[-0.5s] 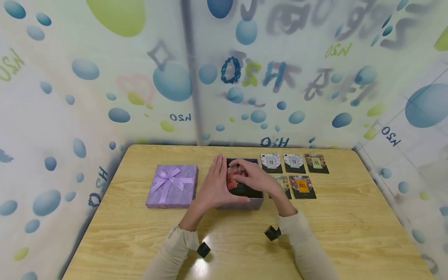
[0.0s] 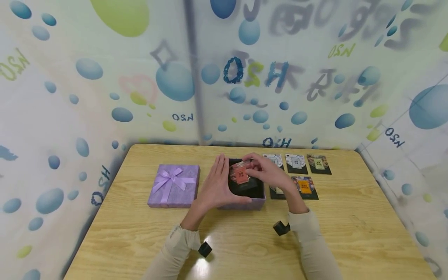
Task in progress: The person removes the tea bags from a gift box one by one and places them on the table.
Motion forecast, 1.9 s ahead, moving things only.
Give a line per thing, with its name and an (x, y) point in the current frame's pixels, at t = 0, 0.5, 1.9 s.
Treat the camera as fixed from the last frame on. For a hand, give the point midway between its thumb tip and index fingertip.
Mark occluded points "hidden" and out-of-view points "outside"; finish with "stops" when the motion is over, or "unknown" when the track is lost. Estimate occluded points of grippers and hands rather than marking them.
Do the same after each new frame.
dark tea bag packet with red label: (242, 176) (249, 175) (311, 173)
right hand: (240, 166) (248, 164) (315, 163)

